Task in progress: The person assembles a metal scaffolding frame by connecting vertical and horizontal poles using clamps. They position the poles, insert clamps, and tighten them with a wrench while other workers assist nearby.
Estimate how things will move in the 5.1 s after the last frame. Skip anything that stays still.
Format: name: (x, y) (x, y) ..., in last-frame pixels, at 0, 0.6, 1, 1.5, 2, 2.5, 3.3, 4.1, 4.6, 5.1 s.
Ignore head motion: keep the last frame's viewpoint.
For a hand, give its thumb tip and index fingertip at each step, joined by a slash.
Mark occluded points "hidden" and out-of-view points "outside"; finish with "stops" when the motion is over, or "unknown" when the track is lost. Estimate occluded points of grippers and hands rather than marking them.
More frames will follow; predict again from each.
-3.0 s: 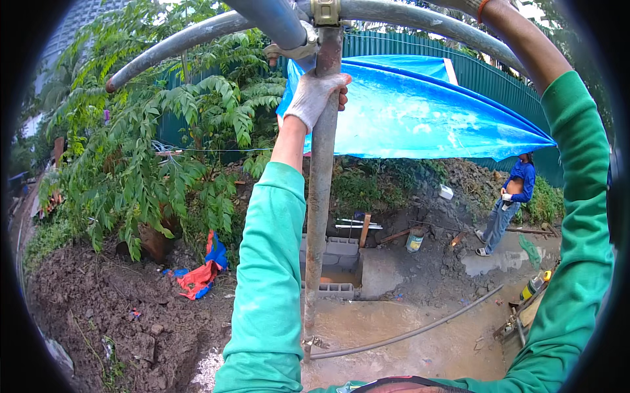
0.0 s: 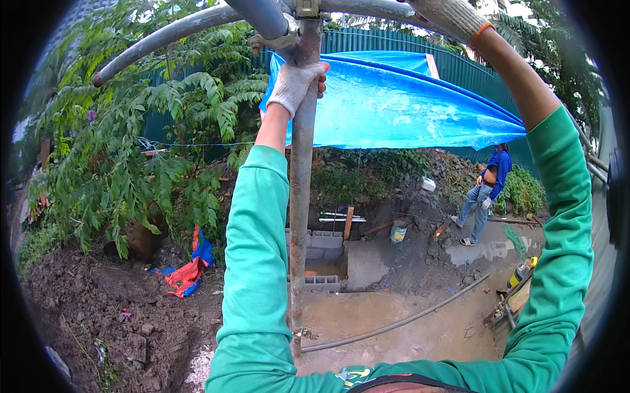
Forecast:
right hand: outside outside outside (365, 14)/(358, 14) outside outside outside outside (363, 6)/(383, 15) (358, 8)/(356, 30)

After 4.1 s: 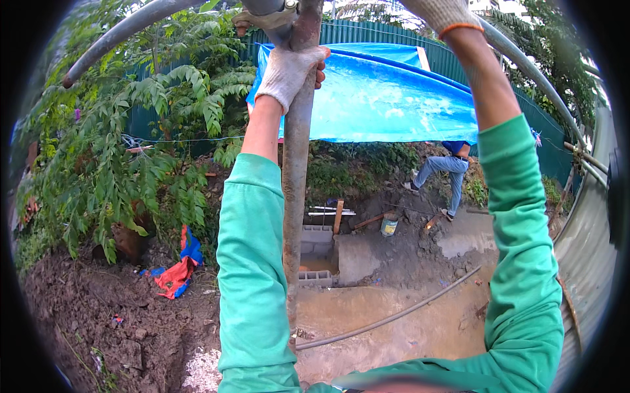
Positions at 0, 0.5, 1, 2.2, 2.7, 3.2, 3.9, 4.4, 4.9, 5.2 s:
right hand: outside outside/(390, 0) outside/(363, 13) outside outside outside outside/(394, 2) outside outside outside

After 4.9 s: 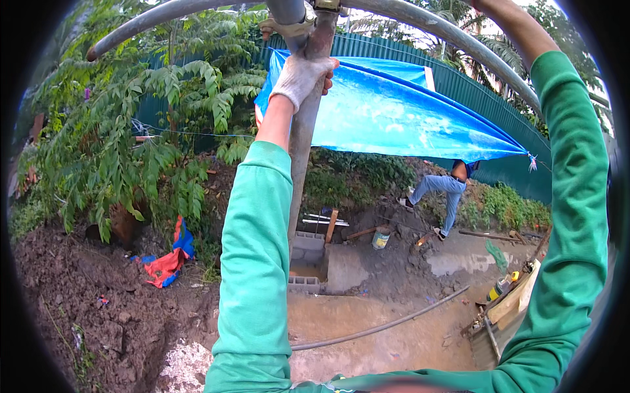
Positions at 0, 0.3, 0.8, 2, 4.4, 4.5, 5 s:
left hand: (339, 63)/(333, 67) (339, 62)/(332, 65) (336, 61)/(331, 63) (334, 73)/(335, 68) (295, 207)/(316, 185) (295, 240)/(317, 222) (311, 258)/(319, 248)
right hand: outside outside outside outside/(418, 10) (293, 295)/(297, 291) (283, 294)/(296, 293) (282, 292)/(302, 306)

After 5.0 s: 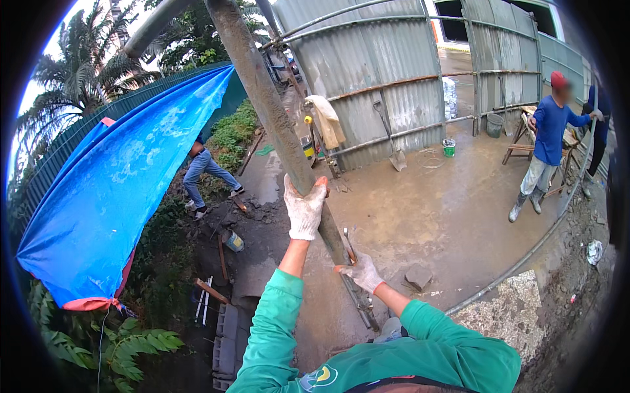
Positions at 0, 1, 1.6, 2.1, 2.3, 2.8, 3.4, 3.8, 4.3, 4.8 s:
metal socket wrench: (349, 247) (350, 255) (346, 241) (348, 240) (348, 237) (347, 238) (355, 253) (360, 269) (337, 309) (328, 299)
left hand: (325, 181)/(310, 177) (337, 217)/(326, 212) (334, 204)/(323, 200) (323, 259)/(306, 242) (296, 304)/(288, 295) (286, 298)/(279, 287) (309, 210)/(319, 178) (317, 210)/(341, 189) (334, 206)/(353, 177) (340, 200)/(358, 182)
right hand: (336, 270)/(345, 250) (335, 273)/(347, 260) (334, 257)/(343, 246) (336, 258)/(344, 246) (335, 257)/(344, 244) (334, 258)/(344, 244) (336, 267)/(351, 251) (344, 268)/(363, 262) (328, 303)/(335, 303) (317, 293)/(326, 292)

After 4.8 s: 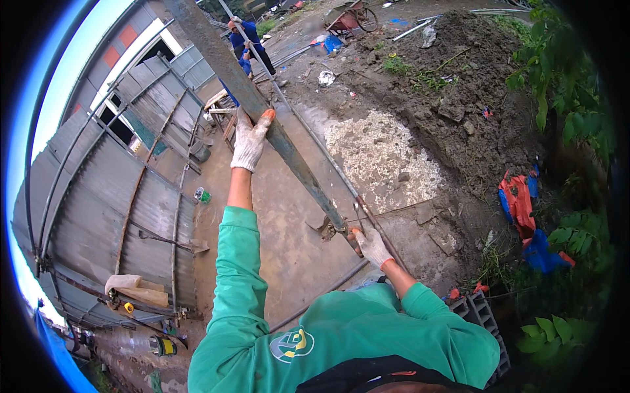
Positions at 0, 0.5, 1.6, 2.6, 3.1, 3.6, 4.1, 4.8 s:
metal socket wrench: (359, 219) (354, 198) (282, 150) (278, 150) (279, 163) (279, 160) (278, 160) (355, 234)
left hand: (270, 111)/(257, 103) (273, 112)/(256, 100) (333, 205)/(314, 192) (332, 201)/(321, 192) (330, 212)/(323, 200) (330, 206)/(324, 201) (330, 212)/(322, 199) (321, 231)/(316, 225)
right hand: (355, 231)/(352, 231) (349, 211)/(345, 211) (272, 167)/(278, 138) (271, 158)/(278, 139) (274, 168)/(275, 144) (273, 165)/(278, 143) (269, 171)/(275, 145) (356, 244)/(354, 248)

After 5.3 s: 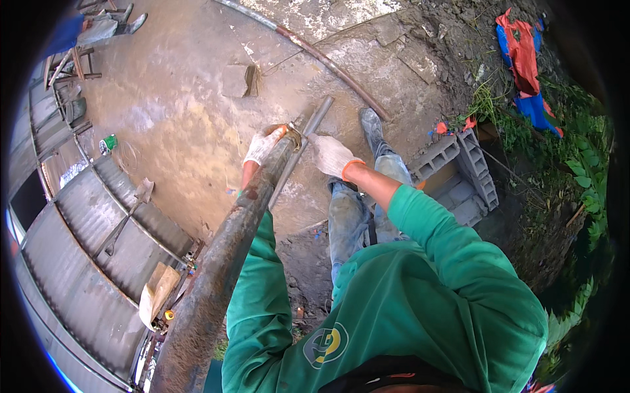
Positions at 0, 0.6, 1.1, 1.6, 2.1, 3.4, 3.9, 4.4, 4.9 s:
metal socket wrench: (301, 135) (305, 142) (310, 147) (300, 122) hidden (304, 143) (299, 122) (294, 107) (277, 118)
right hand: (315, 153)/(312, 147) (309, 160)/(304, 148) (319, 160)/(322, 156) (307, 116)/(303, 113) (283, 126)/(281, 122) (319, 173)/(320, 162) (302, 109)/(300, 108) (284, 82)/(280, 79) (289, 131)/(290, 132)

